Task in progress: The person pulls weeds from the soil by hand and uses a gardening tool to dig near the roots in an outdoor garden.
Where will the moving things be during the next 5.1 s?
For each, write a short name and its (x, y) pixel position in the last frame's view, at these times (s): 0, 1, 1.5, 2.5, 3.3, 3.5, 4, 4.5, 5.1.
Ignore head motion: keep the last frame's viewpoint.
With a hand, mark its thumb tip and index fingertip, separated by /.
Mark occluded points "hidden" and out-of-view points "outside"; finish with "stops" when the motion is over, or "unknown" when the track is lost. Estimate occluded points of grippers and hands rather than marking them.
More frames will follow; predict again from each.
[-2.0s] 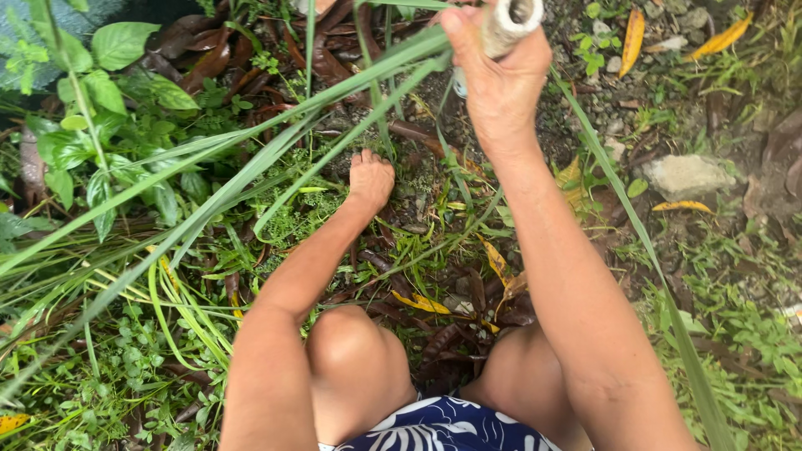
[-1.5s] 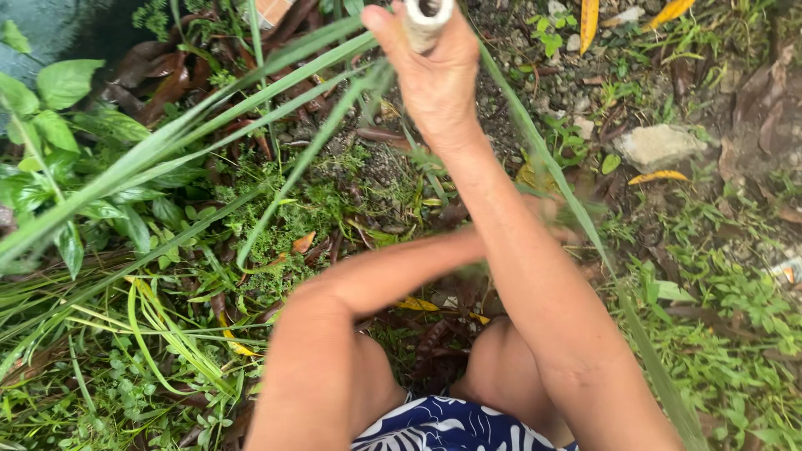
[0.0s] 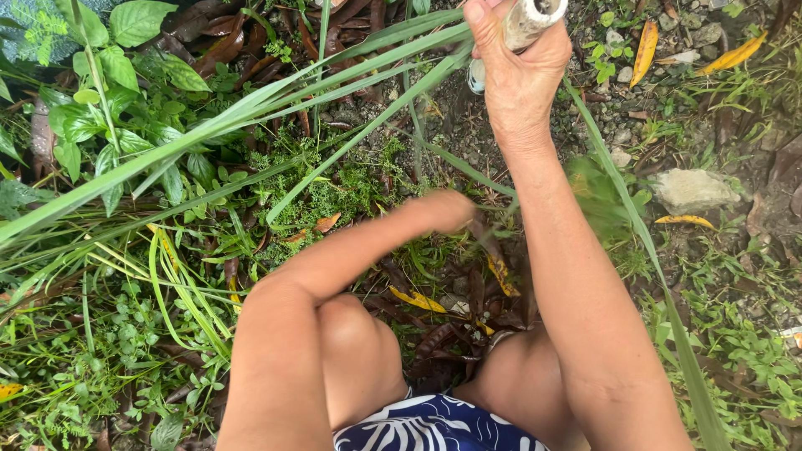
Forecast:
gardening tool with white pipe handle: (514, 35) (510, 35) (501, 34) (483, 33) (460, 81) (449, 85) (414, 90) stops
left hand: (461, 225)/(466, 227) (364, 153)/(373, 141) (404, 223)/(416, 216) (375, 195)/(369, 200) (362, 176)/(360, 176) (363, 186)/(359, 186) (324, 162)/(321, 151) (324, 175)/(315, 170) (337, 211)/(336, 206)
right hand: (471, 12)/(485, 25) (466, 14)/(481, 31) (455, 10)/(473, 18) (439, 14)/(454, 21) (456, 26)/(469, 12) (448, 35)/(464, 22) (387, 51)/(400, 40) (368, 60)/(381, 49) (370, 58)/(379, 50)

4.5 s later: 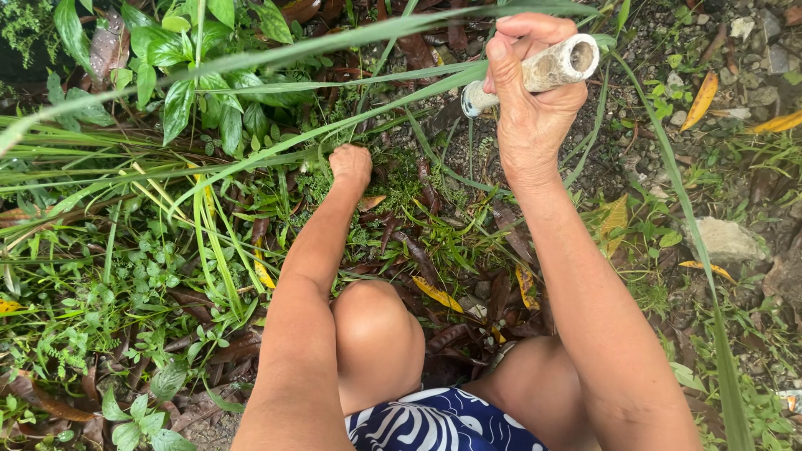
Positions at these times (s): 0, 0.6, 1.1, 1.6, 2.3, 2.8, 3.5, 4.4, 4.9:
gardening tool with white pipe handle: (524, 78) (532, 74) (537, 70) (541, 78) (539, 80) (538, 82) (563, 86) (559, 92) (550, 85)
handful of green weeds: hidden (361, 169) (419, 173) (405, 143) (391, 152) (383, 155) (660, 285) stops
left hand: (358, 163)/(350, 157) (365, 199)/(364, 195) (401, 177)/(404, 169) (392, 165)/(390, 160) (387, 170)/(379, 166) (384, 169)/(380, 172) (550, 245)/(551, 246) (437, 165)/(439, 160) (447, 162)/(443, 167)
right hand: (492, 44)/(507, 37) (500, 41)/(512, 35) (507, 39)/(514, 36) (506, 47)/(521, 40) (505, 52)/(520, 45) (499, 54)/(514, 44) (534, 52)/(546, 44) (524, 63)/(535, 52) (515, 57)/(520, 54)

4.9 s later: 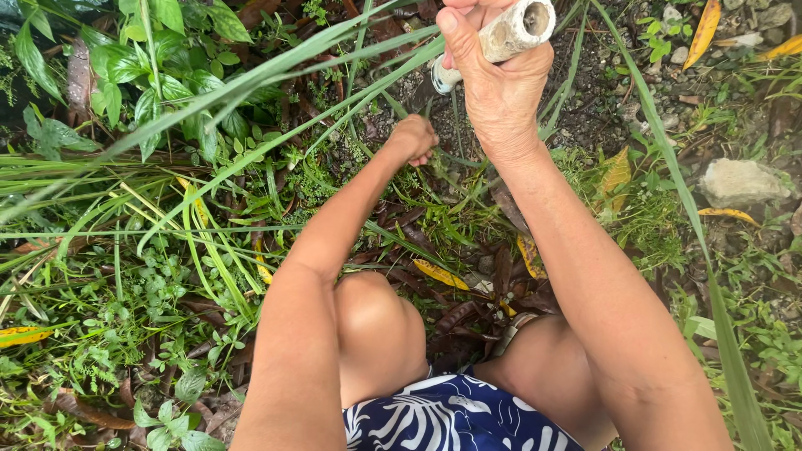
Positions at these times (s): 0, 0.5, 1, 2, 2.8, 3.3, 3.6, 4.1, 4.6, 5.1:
gardening tool with white pipe handle: (489, 45) (477, 50) (453, 63) (455, 62) (447, 58) (459, 54) (497, 44) (513, 52) (488, 61) (488, 62)
clump of feathery weeds: hidden (355, 167) (359, 167) (409, 148) (367, 168) (433, 159) (457, 145) hidden hidden hidden
left hand: (433, 141)/(429, 146) (362, 183)/(357, 186) (365, 182)/(366, 176) (396, 140)/(389, 140) (350, 170)/(346, 171) (434, 149)/(429, 135) (459, 126)/(456, 131) (383, 163)/(381, 145) (391, 169)/(408, 154) (398, 156)/(408, 153)
right hand: (446, 21)/(452, 17) (435, 26)/(438, 12) (404, 42)/(410, 28) (408, 45)/(413, 29) (404, 38)/(413, 51) (421, 33)/(428, 45) (461, 21)/(463, 39) (477, 31)/(483, 45) (442, 46)/(446, 33) (440, 48)/(445, 36)

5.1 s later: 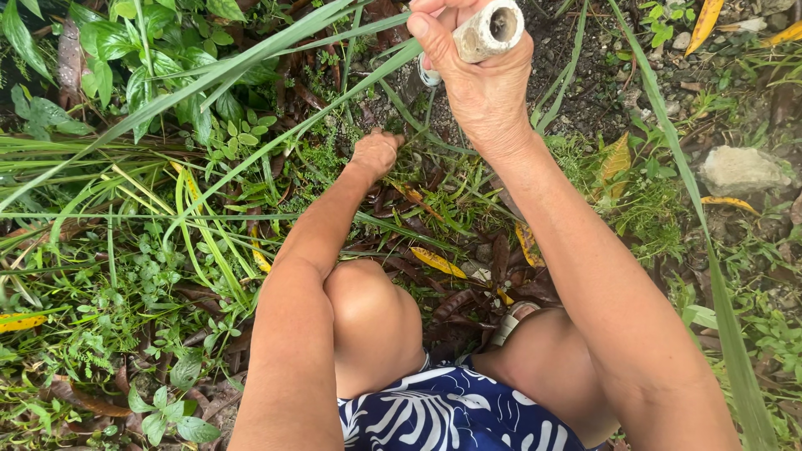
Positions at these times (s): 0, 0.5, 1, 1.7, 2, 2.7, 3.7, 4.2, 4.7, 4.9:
gardening tool with white pipe handle: (466, 44) (478, 38) (473, 45) (476, 46) (462, 49) (421, 43) (398, 57) (397, 58) (398, 62) (401, 64)
clump of feathery weeds: hidden (463, 165) (615, 193) hidden hidden hidden hidden hidden hidden hidden
left hand: (389, 145)/(400, 142) (444, 141)/(457, 137) (586, 204)/(596, 192) (527, 183)/(515, 173) (357, 155)/(357, 147) (383, 132)/(381, 122) (360, 150)/(358, 133) (346, 158)/(334, 156) (378, 162)/(377, 164) (356, 123)/(358, 124)
right hand: (415, 29)/(419, 16) (430, 19)/(445, 37) (419, 30)/(425, 20) (423, 32)/(428, 21) (408, 33)/(409, 23) (356, 21)/(380, 36) (340, 35)/(355, 45) (339, 40)/(358, 60) (337, 49)/(361, 60) (341, 51)/(361, 63)

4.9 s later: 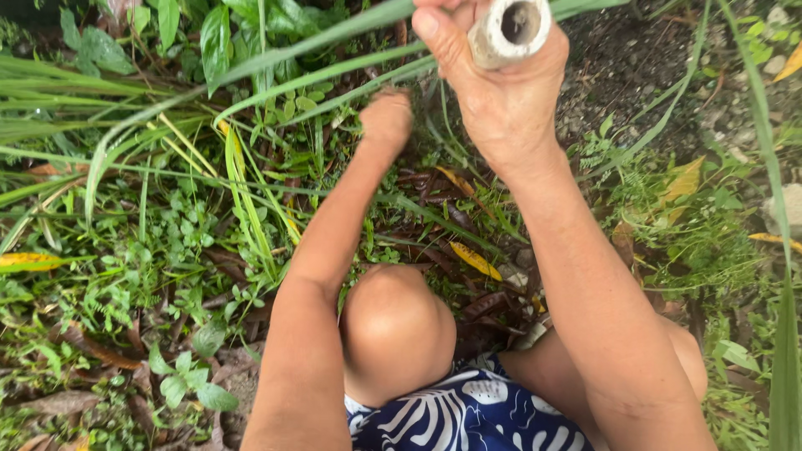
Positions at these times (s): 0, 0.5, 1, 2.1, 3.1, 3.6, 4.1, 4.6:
gardening tool with white pipe handle: (486, 48) (485, 50) (498, 35) (505, 21) (525, 9) (526, 26) (526, 28) (482, 67)
bunch of dead brown leaves: hidden hidden hidden hidden hidden hidden (366, 119) (317, 94)
left hand: (393, 106)/(395, 107) (372, 110)/(359, 94) (386, 120)/(392, 109) (410, 104)/(408, 96) (413, 66)/(407, 61) (421, 79)/(417, 68) (339, 158)/(339, 148) (332, 104)/(333, 82)
right hand: (424, 21)/(443, 38) (417, 33)/(427, 23) (430, 15)/(442, 3) (456, 3)/outside outside (480, 8)/outside outside (459, 41)/(470, 18)

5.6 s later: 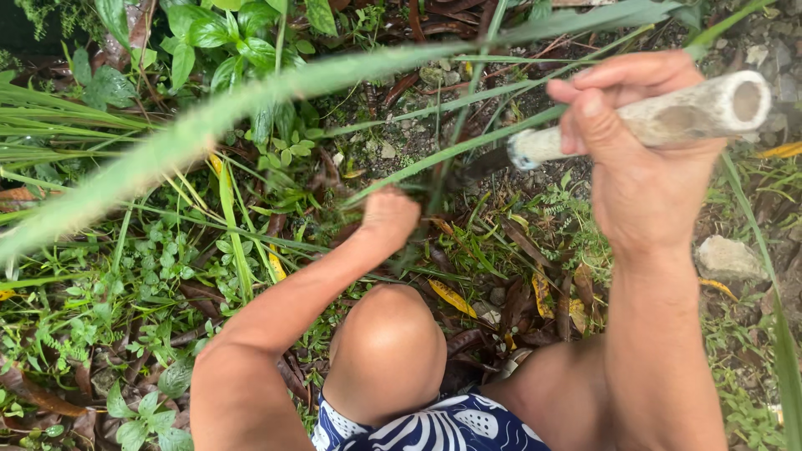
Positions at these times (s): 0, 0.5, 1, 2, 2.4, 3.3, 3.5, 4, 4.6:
gardening tool with white pipe handle: (583, 133) (675, 148) (742, 162) outside (749, 158) (579, 136) (591, 112) (484, 106) (450, 104)
left hand: (393, 220)/(390, 214) (449, 164)/(462, 143) (457, 176)/(450, 176) (596, 292)/(598, 284) (451, 212)/(456, 202) (421, 237)/(409, 218) (406, 220)/(402, 212) (325, 154)/(321, 155) (351, 161)/(346, 153)
right hand: (588, 103)/(608, 81) (670, 114)/(688, 104) (736, 126)/(759, 120) outside (717, 113)/(727, 121) (575, 99)/(589, 91) (624, 67)/(633, 55) (492, 71)/(503, 61) (437, 65)/(449, 56)

